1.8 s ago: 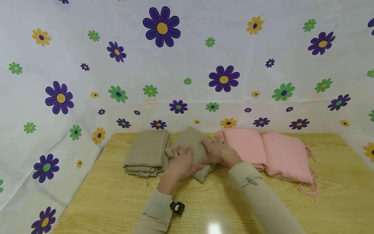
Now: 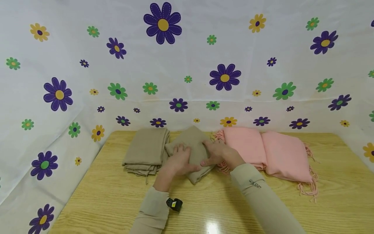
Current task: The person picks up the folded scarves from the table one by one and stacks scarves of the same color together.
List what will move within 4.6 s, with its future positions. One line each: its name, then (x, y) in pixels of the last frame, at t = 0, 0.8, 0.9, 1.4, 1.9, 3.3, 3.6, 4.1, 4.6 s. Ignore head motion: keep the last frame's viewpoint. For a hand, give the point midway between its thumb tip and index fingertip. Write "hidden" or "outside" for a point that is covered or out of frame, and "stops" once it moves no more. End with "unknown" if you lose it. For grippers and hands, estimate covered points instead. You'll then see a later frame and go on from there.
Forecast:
right hand: (195, 148) (196, 150) (196, 150) (195, 151) (195, 154) (194, 156) stops

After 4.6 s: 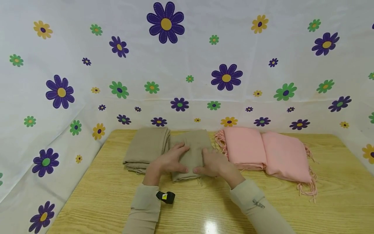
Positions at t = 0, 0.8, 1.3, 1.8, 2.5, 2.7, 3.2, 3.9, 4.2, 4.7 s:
left hand: (183, 155) (177, 150) (177, 150) (179, 149) (181, 148) (180, 148) (179, 145) (178, 140) stops
right hand: (192, 157) (195, 158) (195, 152) (195, 152) (196, 152) (195, 152) (196, 147) (197, 144) (194, 145) (195, 142)

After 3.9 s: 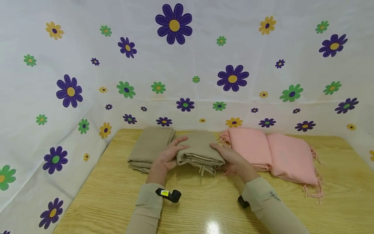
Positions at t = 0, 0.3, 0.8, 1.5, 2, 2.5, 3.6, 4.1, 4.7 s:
right hand: (202, 144) (199, 145) (200, 142) (208, 137) (203, 140) (206, 140) (209, 144) stops

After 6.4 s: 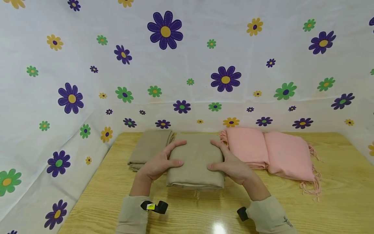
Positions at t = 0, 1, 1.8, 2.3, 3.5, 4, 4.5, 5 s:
folded beige scarf: (196, 160) (197, 163) (197, 166) (195, 168) (189, 174) (193, 175) (196, 177) (201, 181)
left hand: (180, 149) (182, 151) (182, 154) (180, 155) (175, 161) (177, 162) (179, 165) (184, 169)
right hand: (201, 151) (202, 153) (203, 156) (201, 158) (196, 164) (199, 165) (202, 167) (207, 169)

